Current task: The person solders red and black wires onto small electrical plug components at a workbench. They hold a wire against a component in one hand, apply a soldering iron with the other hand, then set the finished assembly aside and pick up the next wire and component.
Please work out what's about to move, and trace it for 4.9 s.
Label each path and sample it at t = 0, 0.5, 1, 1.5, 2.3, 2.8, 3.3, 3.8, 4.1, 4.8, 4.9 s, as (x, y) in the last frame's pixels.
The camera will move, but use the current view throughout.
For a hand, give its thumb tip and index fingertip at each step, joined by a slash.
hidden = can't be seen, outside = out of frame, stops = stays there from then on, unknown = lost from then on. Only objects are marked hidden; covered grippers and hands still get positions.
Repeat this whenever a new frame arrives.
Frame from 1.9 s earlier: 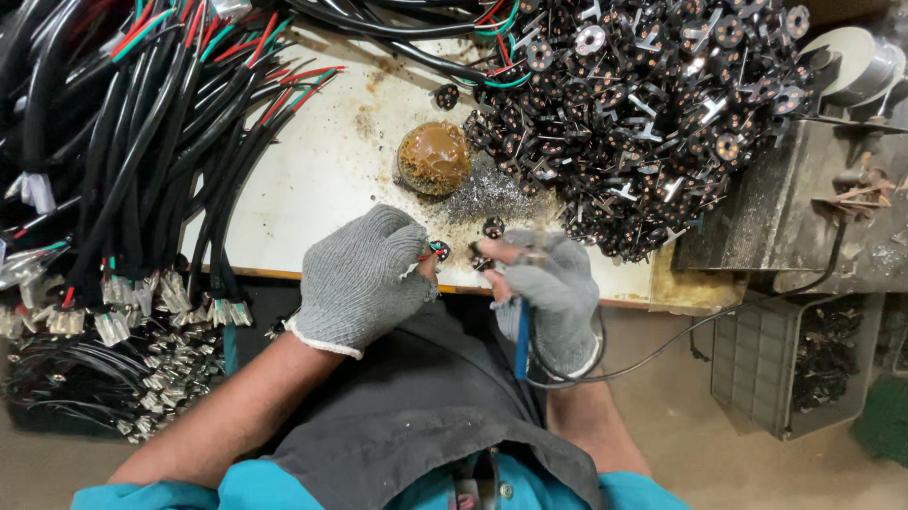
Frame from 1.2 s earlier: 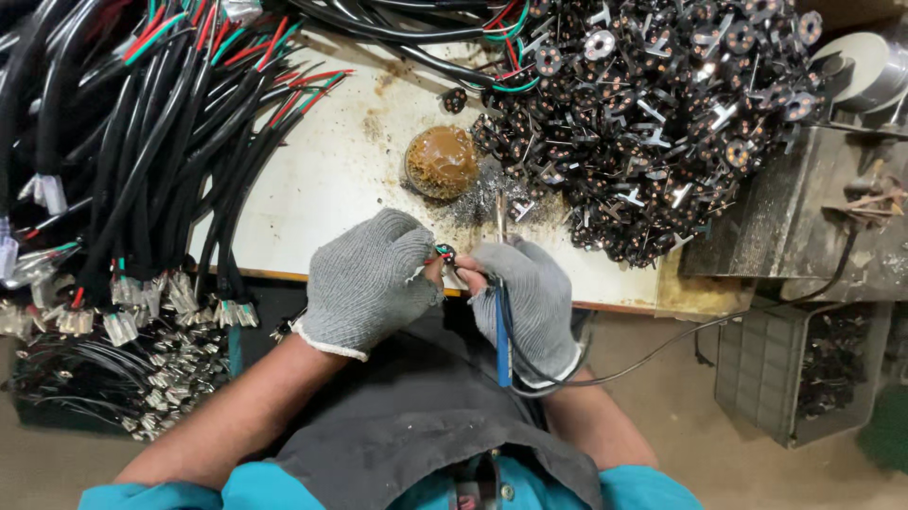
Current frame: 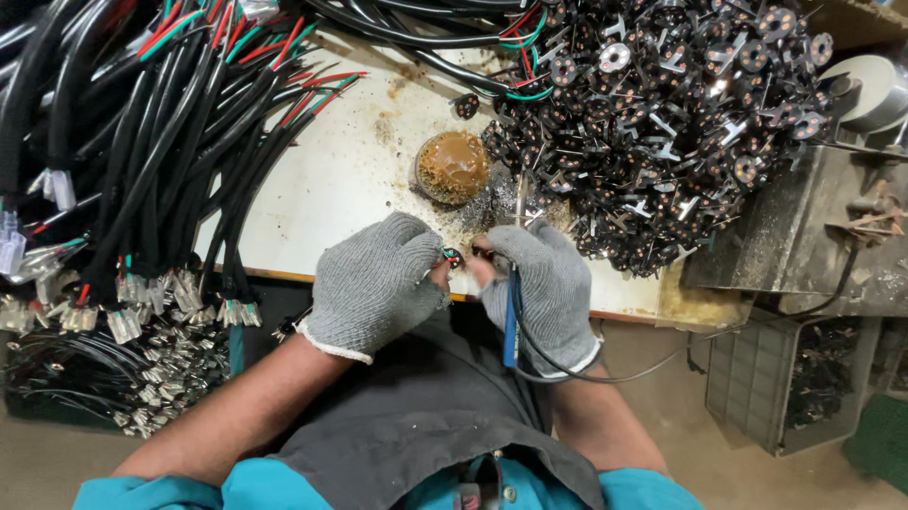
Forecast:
blue-handled soldering iron: (515, 276) (509, 301) (535, 283) (528, 282) (529, 283) (532, 302) (545, 294) (526, 278) (525, 284) (572, 318) (577, 321)
black cable with round contact disc: (438, 261) (440, 264) (439, 264) (441, 259) (440, 262) (436, 280) hidden hidden hidden hidden hidden
black cable with red and green wires: hidden hidden hidden hidden hidden hidden hidden hidden (251, 199) (371, 325) (371, 334)
small round black contact disc: (482, 254) (478, 254) (478, 259) (477, 263) (495, 262) (495, 276) (500, 266) (486, 255) (486, 260) stops
left hand: (444, 265)/(430, 256) (442, 267)/(430, 261) (445, 269)/(430, 260) (445, 263)/(431, 260) (443, 268)/(430, 258) (441, 301)/(436, 263) (573, 148)/outside (281, 214)/(254, 228) (265, 216)/(222, 196) (369, 346)/(356, 326) (379, 358)/(367, 335)
right hand: (478, 256)/(485, 246) (475, 266)/(480, 263) (476, 271)/(507, 254) (476, 269)/(481, 253) (477, 264)/(502, 251) (463, 293)/(491, 265) (491, 274)/(516, 256) (470, 267)/(497, 237) (471, 275)/(498, 250) (498, 321)/(557, 281) (498, 322)/(564, 284)

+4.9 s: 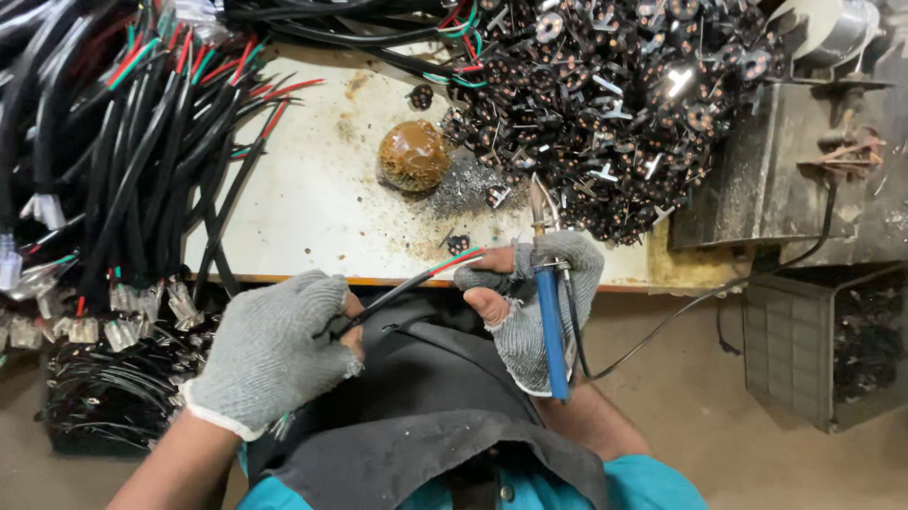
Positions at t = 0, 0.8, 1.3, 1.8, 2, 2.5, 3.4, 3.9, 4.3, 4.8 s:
blue-handled soldering iron: (546, 283) (513, 300) (520, 284) (521, 291) (519, 289) (518, 286) (503, 257) (490, 268) (508, 285) (504, 316)
black cable with red and green wires: (352, 320) (413, 311) (416, 306) (392, 298) (392, 296) (397, 295) (346, 166) (347, 238) (406, 256) (411, 255)
small round black contact disc: (458, 244) (458, 244) (458, 244) (458, 244) (458, 244) (458, 244) (456, 240) (449, 244) (435, 242) (439, 243)
left hand: (362, 343)/(348, 321) (422, 311)/(419, 311) (426, 315)/(428, 295) (424, 309)/(419, 299) (426, 310)/(420, 300) (427, 309)/(420, 296) (384, 173)/(363, 167) (381, 244)/(374, 239) (426, 252)/(414, 253) (428, 250)/(413, 248)
right hand: (468, 293)/(531, 250) (443, 298)/(437, 290) (444, 286)/(480, 255) (446, 300)/(459, 289) (449, 299)/(488, 267) (445, 300)/(484, 266) (462, 242)/(473, 234) (441, 259)/(458, 233) (470, 303)/(488, 265) (472, 305)/(476, 290)

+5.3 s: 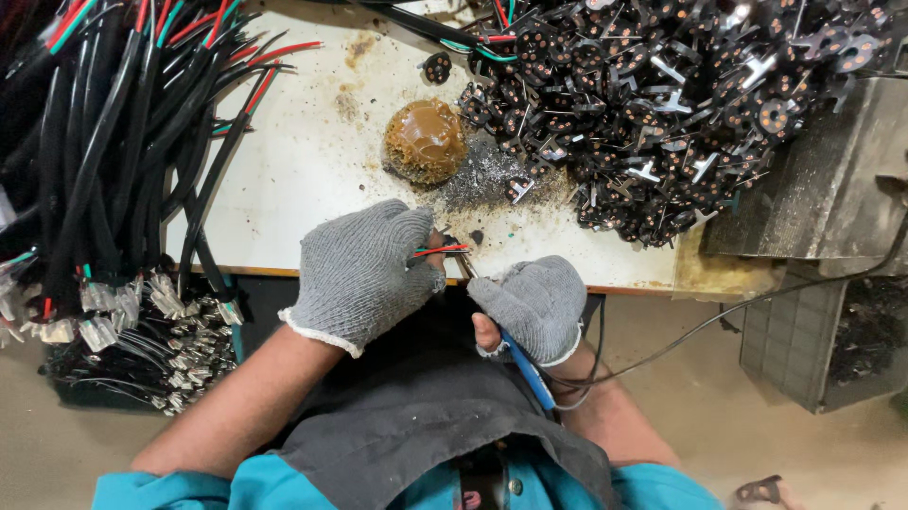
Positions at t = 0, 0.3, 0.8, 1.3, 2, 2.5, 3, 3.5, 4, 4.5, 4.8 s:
blue-handled soldering iron: (506, 331) (508, 332) (513, 329) (506, 331) (551, 288) (526, 265) (533, 263) (533, 275) (539, 278) (553, 270) (547, 282)
black cable with red and green wires: (417, 255) (419, 255) (420, 254) (420, 254) (420, 254) (422, 252) (422, 254) (421, 261) (423, 268) (435, 266) (412, 269)
small round black contact disc: (448, 244) (448, 242) (448, 243) (449, 242) (448, 243) (449, 244) (449, 243) (456, 252) (449, 239) (440, 215) (422, 229)
left hand: (436, 255)/(424, 247) (435, 259)/(424, 249) (436, 258)/(422, 245) (432, 266)/(425, 245) (436, 260)/(422, 247) (443, 263)/(424, 247) (442, 267)/(423, 248) (442, 268)/(440, 258) (436, 288)/(439, 274) (455, 278)/(449, 264) (439, 278)/(423, 284)
right hand: (475, 313)/(474, 289) (479, 318)/(476, 292) (487, 314)/(484, 288) (484, 318)/(478, 297) (520, 292)/(539, 247) (469, 268)/(513, 221) (462, 264)/(515, 235) (458, 256)/(474, 257) (464, 269)/(487, 262) (475, 264)/(488, 258) (476, 269)/(547, 245)

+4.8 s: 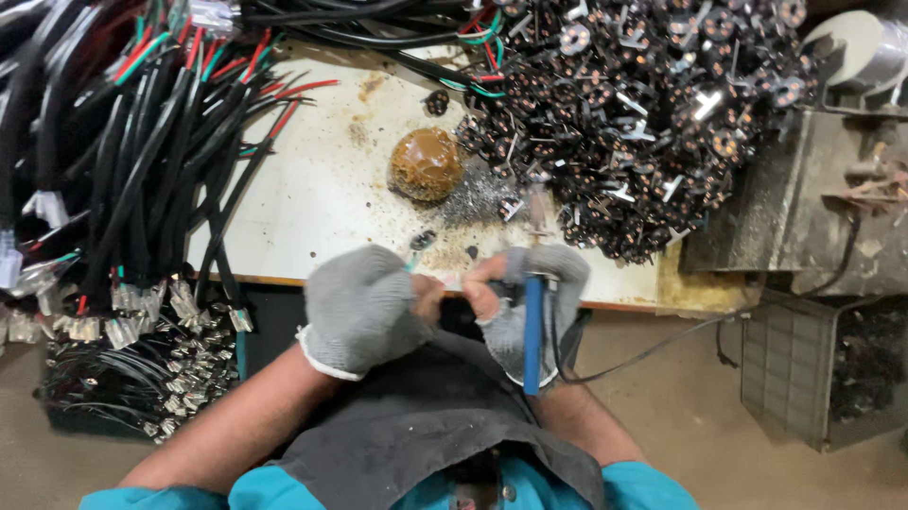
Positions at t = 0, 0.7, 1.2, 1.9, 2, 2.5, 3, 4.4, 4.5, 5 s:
blue-handled soldering iron: (535, 289) (546, 272) (539, 275) (513, 303) (495, 299) (482, 285) (478, 289) (486, 335) (493, 334) (479, 343)
black cable with red and green wires: (411, 276) (353, 176) (356, 180) (414, 311) (416, 322) (413, 269) (414, 267) (415, 259) stops
small round black contact disc: (421, 241) (362, 125) (366, 127) (459, 281) (456, 291) (432, 265) (430, 263) (428, 256) stops
left hand: (437, 285)/(422, 290) (394, 180)/(372, 177) (398, 178)/(375, 176) (427, 336)/(419, 321) (429, 356)/(423, 336) (421, 278)/(408, 264) (418, 272)/(410, 258) (419, 266)/(408, 259) stops
right hand: (470, 278)/(534, 256) (478, 262)/(544, 246) (474, 264)/(532, 248) (446, 287)/(472, 264) (449, 290)/(455, 271) (431, 278)/(445, 254) (426, 275)/(443, 254) (463, 320)/(459, 297) (467, 322)/(467, 299) (460, 325)/(456, 322)

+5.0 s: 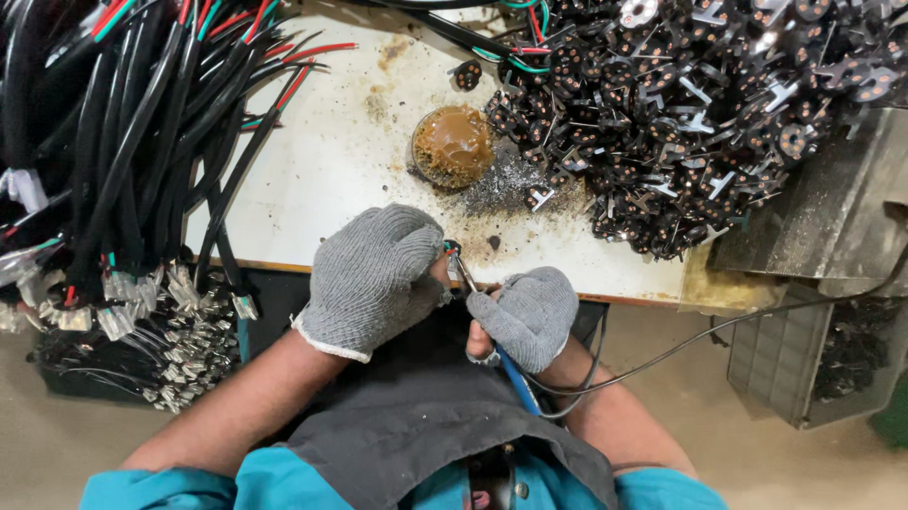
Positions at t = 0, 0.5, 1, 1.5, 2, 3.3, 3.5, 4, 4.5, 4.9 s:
blue-handled soldering iron: (495, 337) (524, 313) (530, 282) (543, 277) (544, 284) (544, 302) (549, 300) (537, 295) (530, 291) (526, 290)
left hand: (440, 257)/(430, 252) (443, 257)/(432, 251) (444, 254)/(428, 251) (439, 257)/(430, 251) (441, 255)/(432, 250) (562, 123)/outside (460, 422)/(473, 392) (246, 225)/(207, 207) (299, 174)/(264, 150) (346, 164)/(315, 139)
right hand: (476, 317)/(473, 314) (482, 303)/(502, 281) (492, 260)/(513, 241) (486, 258)/(506, 243) (492, 251)/(492, 237) (506, 269)/(518, 259) (507, 270)/(512, 260) (488, 265)/(489, 250) (483, 261)/(490, 251) (482, 260)/(488, 249)

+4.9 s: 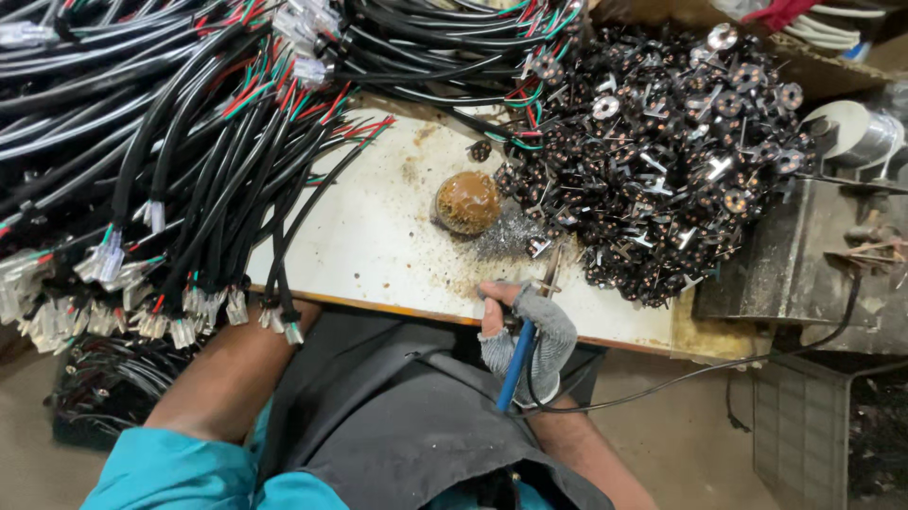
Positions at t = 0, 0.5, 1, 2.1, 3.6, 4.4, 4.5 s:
blue-handled soldering iron: (529, 326) (528, 325) (528, 325) (562, 316) (561, 306) (552, 282) (535, 311)
small round black contact disc: hidden hidden hidden hidden (502, 281) (514, 258) (495, 288)
left hand: (376, 226)/(351, 205) (382, 225)/(359, 204) (381, 218)/(358, 199) (367, 219)/(347, 202) (349, 228)/(333, 215) stops
right hand: (491, 299)/(496, 289) (488, 300)/(501, 291) (488, 301)/(501, 294) (510, 288)/(534, 284) (528, 281)/(533, 269) (517, 263)/(533, 255) (505, 289)/(512, 282)

